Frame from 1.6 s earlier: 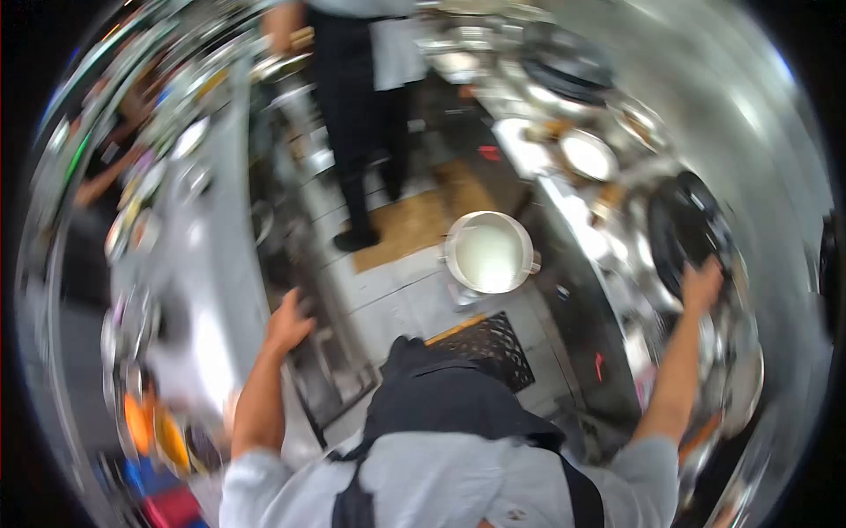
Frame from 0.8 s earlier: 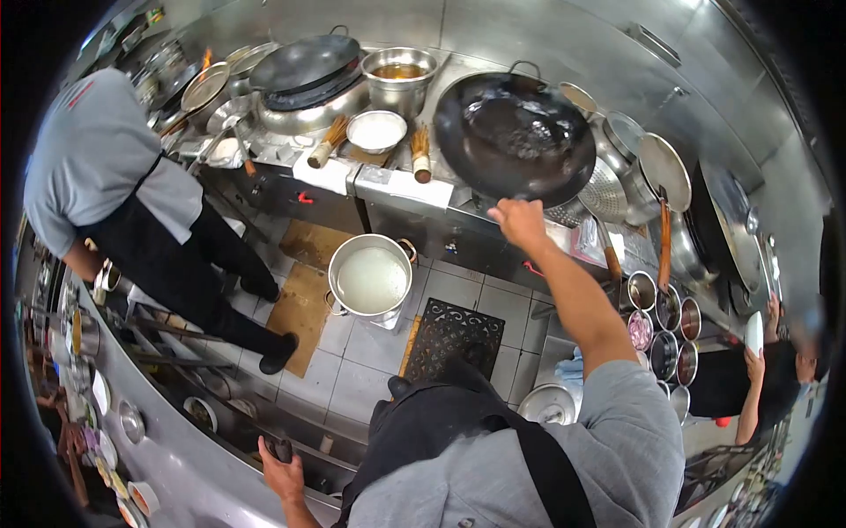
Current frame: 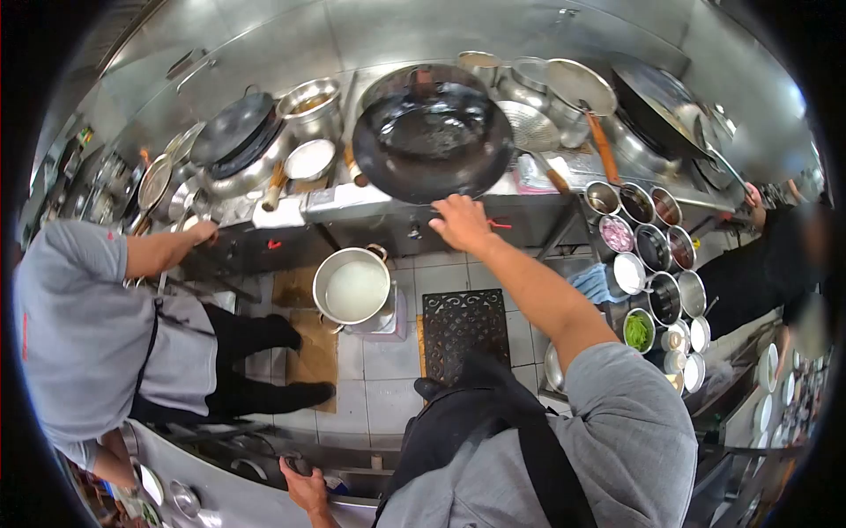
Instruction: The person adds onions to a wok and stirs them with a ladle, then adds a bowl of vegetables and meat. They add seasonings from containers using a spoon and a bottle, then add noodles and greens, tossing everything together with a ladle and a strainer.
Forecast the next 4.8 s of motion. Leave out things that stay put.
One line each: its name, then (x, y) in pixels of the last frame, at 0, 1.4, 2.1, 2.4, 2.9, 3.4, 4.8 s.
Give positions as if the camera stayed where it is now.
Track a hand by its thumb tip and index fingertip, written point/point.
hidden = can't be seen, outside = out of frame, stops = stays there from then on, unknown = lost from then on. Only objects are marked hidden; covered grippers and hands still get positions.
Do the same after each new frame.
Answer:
left hand: (314, 472)/(280, 459) (321, 474)/(298, 467) (319, 473)/(281, 457) (318, 473)/(278, 459) (318, 472)/(284, 460) (319, 472)/(287, 457) (327, 476)/(299, 462)
right hand: (432, 222)/(435, 205) (541, 423)/(542, 417) (543, 419)/(540, 414) (548, 421)/(545, 416) (541, 413)/(541, 409) (541, 418)/(538, 412) (532, 414)/(534, 410)

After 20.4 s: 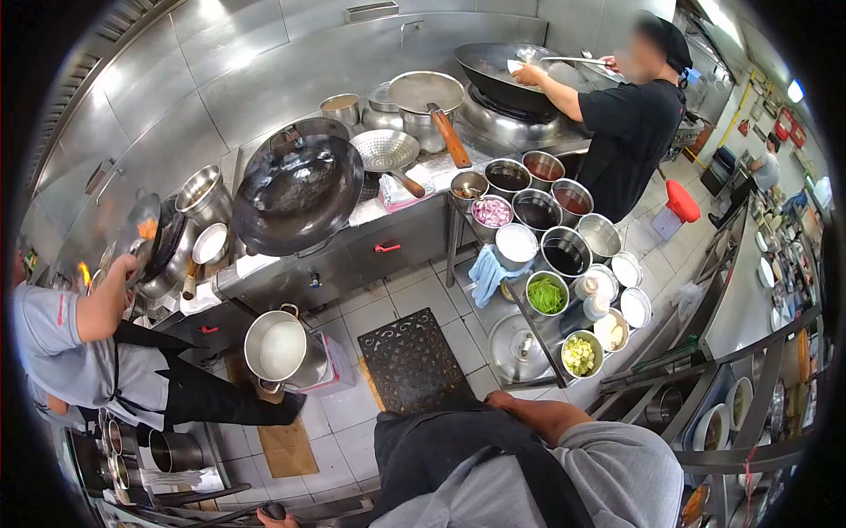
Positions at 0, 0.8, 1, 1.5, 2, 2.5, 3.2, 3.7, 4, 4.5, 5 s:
steel ladle with wooden grip: (562, 58) (562, 58) (562, 58) (562, 58) (562, 58) (562, 58) (494, 86) (458, 88) (425, 107) (381, 96) (384, 91)
dark folded cloth: (274, 511) (274, 511) (274, 510) (307, 512) hidden hidden (298, 288) (336, 224) (328, 221) (271, 252) (308, 232)
left hand: (289, 514)/(263, 510) (291, 515)/(262, 510) (290, 515)/(265, 512) (320, 514)/(290, 507) (334, 511)/(298, 504) unknown
right hand: (478, 412)/(482, 407) (478, 412)/(481, 408) (478, 412)/(480, 407) (480, 414)/(480, 411) (460, 397)/(462, 397) unknown

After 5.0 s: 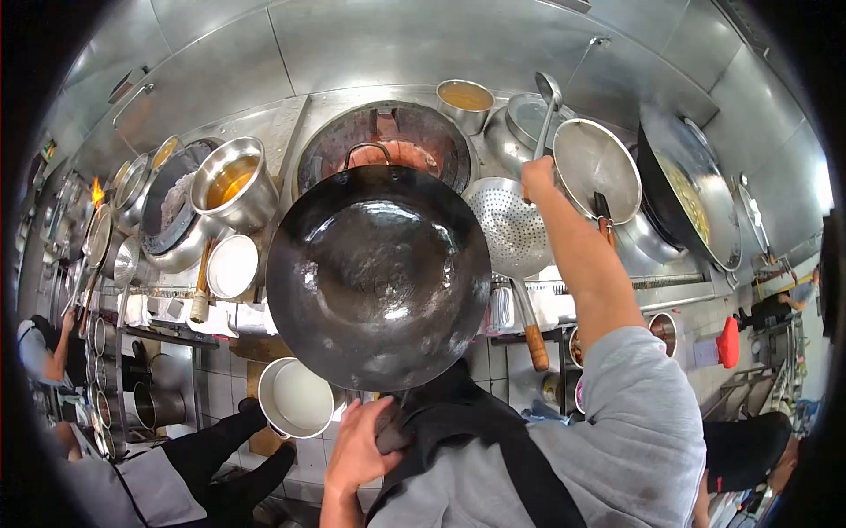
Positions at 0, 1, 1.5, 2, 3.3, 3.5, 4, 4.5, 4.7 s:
black wok with loop handles: (378, 277) (374, 162) (370, 161) (363, 168) (366, 172) (365, 166) (350, 165) (349, 167) (356, 168)
steel ladle with wooden grip: (545, 129) (548, 154) (539, 281) (537, 302) (534, 288) (542, 281) (346, 142) (280, 170) (294, 159)
dark folded cloth: (390, 429) (383, 251) (376, 252) (404, 243) (393, 255) (391, 253) (403, 263) hidden hidden
left hand: (396, 448)/(383, 400) (385, 274)/(387, 225) (377, 271)/(380, 224) (406, 269)/(397, 221) (397, 279)/(386, 229) (396, 274)/(388, 226) (401, 286)/(391, 241) (399, 267)/(389, 242) (401, 263)/(391, 240)
right hand: (530, 163)/(533, 161) (537, 196)/(549, 186) (504, 372)/(530, 347) (508, 355)/(506, 357) (507, 348)/(491, 364) (507, 374)/(511, 365) (318, 226)/(320, 205) (249, 220)/(255, 213) (263, 195)/(270, 196)

